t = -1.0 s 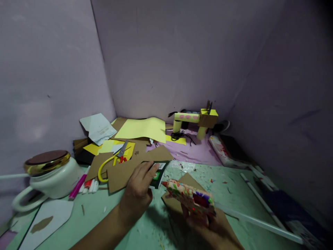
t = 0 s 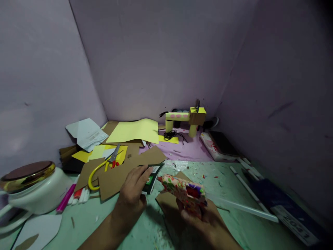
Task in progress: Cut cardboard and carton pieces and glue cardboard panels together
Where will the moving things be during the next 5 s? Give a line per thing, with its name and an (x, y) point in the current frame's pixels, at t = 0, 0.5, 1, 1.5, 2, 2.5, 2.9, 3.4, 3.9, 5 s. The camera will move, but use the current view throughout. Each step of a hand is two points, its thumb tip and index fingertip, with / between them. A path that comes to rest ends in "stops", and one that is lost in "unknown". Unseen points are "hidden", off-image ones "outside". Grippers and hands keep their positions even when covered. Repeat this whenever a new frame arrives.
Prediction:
colorful patterned hot glue gun: (185, 192) (188, 190) (188, 187) (190, 186) (190, 186) (190, 185) (192, 183) (195, 181) (195, 180) (198, 177)
left hand: (136, 191)/(153, 169) (137, 189)/(154, 170) (139, 188)/(153, 171) (138, 188)/(154, 170) (137, 189)/(153, 171) (141, 185)/(154, 169) (141, 185)/(153, 169) (143, 186)/(154, 170) (143, 185)/(154, 170) (135, 186)/(150, 169)
right hand: (179, 210)/(172, 198) (181, 207)/(173, 191) (183, 205)/(175, 190) (183, 205)/(176, 195) (183, 206)/(176, 195) (183, 201)/(180, 201) (184, 198)/(180, 193) (186, 194)/(181, 187) (185, 195)/(180, 191) (193, 194)/(184, 191)

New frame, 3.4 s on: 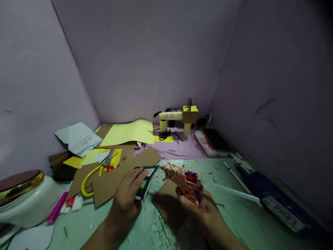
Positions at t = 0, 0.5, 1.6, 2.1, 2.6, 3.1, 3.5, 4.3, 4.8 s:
colorful patterned hot glue gun: (185, 180) (186, 179) (188, 176) (187, 158) (193, 164) (197, 167) stops
small cardboard panel with printed back: (144, 181) (144, 181) (140, 180) (135, 175) (144, 191) (151, 212) (155, 217) (171, 230) (171, 231)
small plain brown cardboard panel: (173, 202) (173, 202) (173, 202) (173, 202) (173, 202) (178, 201) (187, 179) (190, 170) (194, 174)
left hand: (138, 188)/(148, 172) (137, 188)/(147, 172) (130, 189)/(144, 171) (134, 178)/(137, 175) (143, 179)/(144, 171) (156, 198)/(159, 191) (159, 204)/(162, 201) (175, 212)/(180, 212) (175, 208)/(178, 213)
right hand: (179, 194)/(175, 186) (179, 194)/(175, 191) (185, 193)/(178, 191) (185, 162)/(190, 169) (194, 169)/(201, 179) (181, 206)/(189, 189) (191, 170)/(192, 166) (183, 170)/(180, 164) (182, 173)/(179, 167)

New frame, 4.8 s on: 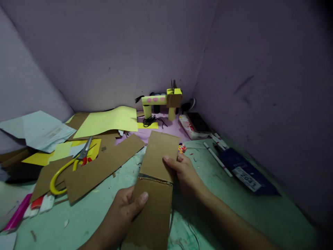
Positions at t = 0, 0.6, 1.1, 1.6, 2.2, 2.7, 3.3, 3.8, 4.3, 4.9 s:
small cardboard panel with printed back: (150, 214) (117, 221) (85, 189) (54, 171) (100, 193) (99, 194) (119, 234) (128, 231) (132, 227) (131, 228)
small plain brown cardboard panel: (160, 157) (173, 158) (174, 212) outside (194, 175) (177, 184) (155, 197) (159, 196) stops
left hand: (154, 192)/(158, 196) (135, 201)/(137, 199) (89, 167)/(89, 163) (52, 158)/(59, 150) (104, 167)/(110, 159) (104, 168)/(110, 165) (132, 211)/(126, 216) (137, 207)/(136, 207) (139, 243)/(138, 190) (132, 245)/(138, 196)
right hand: (162, 157)/(160, 152) (182, 157)/(182, 156) (193, 222)/(191, 212) outside (205, 193)/(213, 197) unknown

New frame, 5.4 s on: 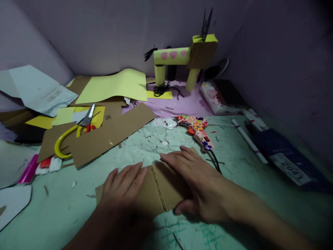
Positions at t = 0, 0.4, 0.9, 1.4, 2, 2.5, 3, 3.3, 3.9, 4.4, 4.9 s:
left hand: (144, 215)/(147, 169) (146, 213)/(146, 168) (150, 214)/(148, 169) (149, 210)/(151, 168) (150, 210)/(151, 169) (151, 211)/(150, 170) (155, 215)/(153, 173) (156, 214)/(153, 173) (153, 214)/(150, 165) (154, 216)/(152, 165) (151, 211)/(157, 167)
right hand: (175, 215)/(161, 158) (175, 213)/(162, 157) (175, 212)/(162, 156) (175, 210)/(161, 157) (176, 211)/(163, 182) (174, 215)/(161, 186) (174, 213)/(160, 186) (174, 212)/(160, 185) (173, 212)/(160, 185) (171, 204)/(160, 188) (172, 199)/(163, 184)

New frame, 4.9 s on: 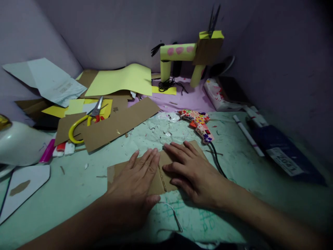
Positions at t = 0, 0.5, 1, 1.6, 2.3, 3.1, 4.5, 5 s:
left hand: (154, 193)/(161, 154) (155, 193)/(154, 151) (129, 168)/(132, 144) (137, 194)/(132, 161) (137, 191)/(133, 158) (140, 194)/(139, 167) (154, 183)/(145, 167) (153, 182)/(144, 166)
right hand: (174, 182)/(166, 170) (181, 180)/(187, 144) (190, 174)/(185, 164) (192, 180)/(193, 158) (190, 180)/(188, 166) (178, 180)/(162, 170) (178, 181)/(163, 170) (180, 192)/(163, 167)

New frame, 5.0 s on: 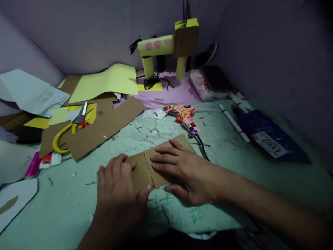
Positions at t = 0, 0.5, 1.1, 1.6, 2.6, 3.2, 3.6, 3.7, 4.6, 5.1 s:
left hand: (143, 182)/(134, 167) (145, 182)/(134, 168) (144, 182)/(134, 168) (140, 181)/(136, 169) (139, 193)/(138, 167) (137, 195)/(139, 169) stops
right hand: (167, 189)/(150, 166) (163, 184)/(157, 172) (163, 184)/(155, 172) stops

